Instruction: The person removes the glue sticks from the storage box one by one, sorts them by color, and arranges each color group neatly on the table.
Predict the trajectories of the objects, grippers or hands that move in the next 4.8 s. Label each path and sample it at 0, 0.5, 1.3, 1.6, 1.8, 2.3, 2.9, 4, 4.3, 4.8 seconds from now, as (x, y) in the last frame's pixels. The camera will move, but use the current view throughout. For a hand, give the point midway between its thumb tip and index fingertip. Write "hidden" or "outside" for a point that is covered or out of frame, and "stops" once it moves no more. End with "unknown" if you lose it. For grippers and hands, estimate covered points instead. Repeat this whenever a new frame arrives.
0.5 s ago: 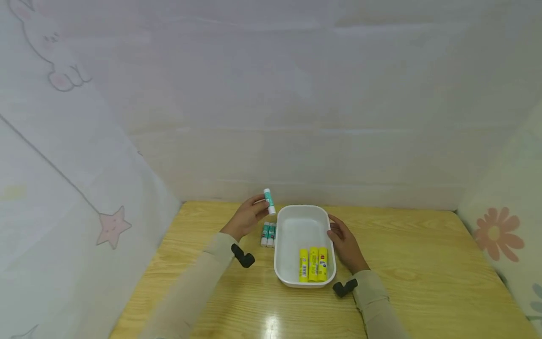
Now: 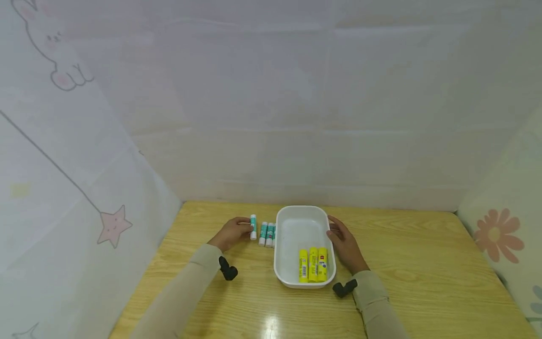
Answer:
left hand: (244, 223) (245, 228) (247, 230) (247, 230) (247, 230) (245, 229) (245, 229) (266, 224) (278, 234) (287, 239)

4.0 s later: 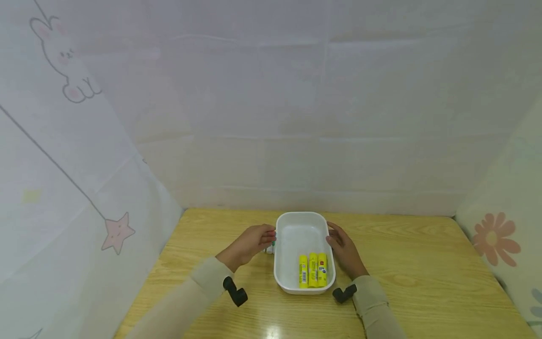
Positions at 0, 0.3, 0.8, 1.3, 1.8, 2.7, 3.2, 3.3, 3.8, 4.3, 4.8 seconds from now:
left hand: (266, 229) (278, 238) (287, 244) (287, 247) (287, 249) (292, 249) (294, 250) (294, 250) (294, 250) (299, 256) (300, 261)

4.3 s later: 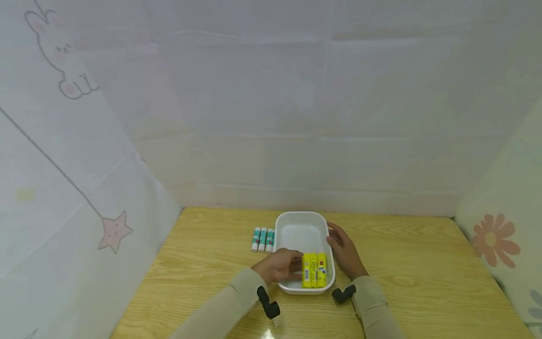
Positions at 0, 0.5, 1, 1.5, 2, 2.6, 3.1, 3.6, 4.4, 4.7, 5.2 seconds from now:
yellow glue stick: (307, 270) (306, 271) (309, 271) (309, 264) (301, 254) (272, 250) (261, 255) (258, 262) (265, 272) stops
left hand: (298, 256) (299, 261) (303, 263) (302, 253) (289, 241) (261, 239) (250, 243) (248, 250) (256, 261) stops

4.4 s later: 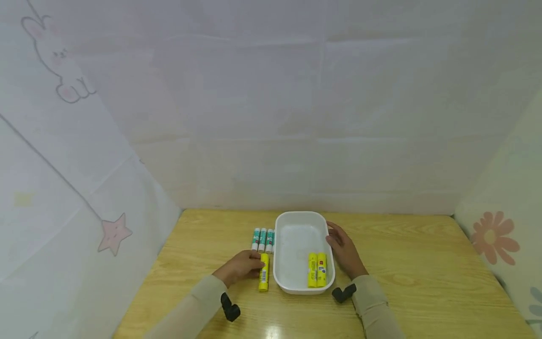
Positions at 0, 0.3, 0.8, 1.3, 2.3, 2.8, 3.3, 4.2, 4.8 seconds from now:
yellow glue stick: (264, 272) (265, 274) (264, 274) (263, 274) (274, 280) stops
left hand: (256, 261) (257, 262) (258, 263) (256, 262) (257, 260) (267, 244) (285, 246) (298, 252) (302, 253)

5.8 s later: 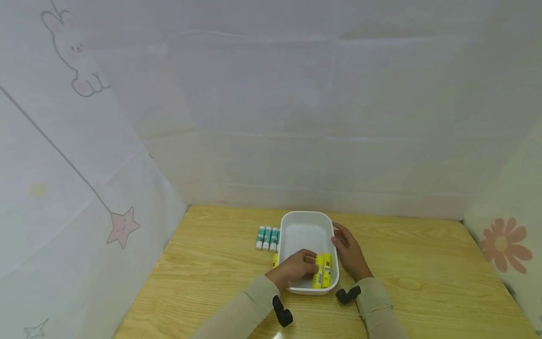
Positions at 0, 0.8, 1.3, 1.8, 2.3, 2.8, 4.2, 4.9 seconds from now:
yellow glue stick: (318, 271) (319, 271) (319, 269) (317, 264) (314, 256) (314, 254) (265, 249) (265, 264)
left hand: (311, 263) (313, 264) (312, 259) (311, 254) (309, 246) (308, 245) (256, 239) (257, 253)

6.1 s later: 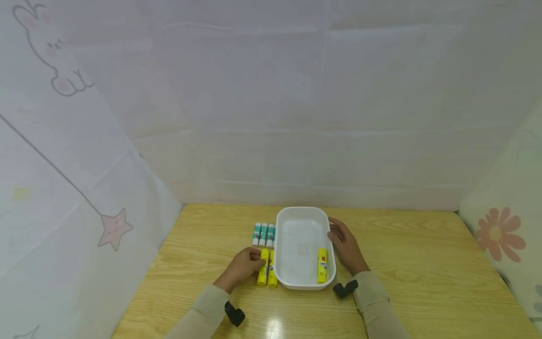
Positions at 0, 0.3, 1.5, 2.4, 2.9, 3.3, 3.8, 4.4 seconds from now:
left hand: (256, 258) (257, 259) (249, 244) (273, 238) (292, 246) (298, 249) (301, 250) (306, 253)

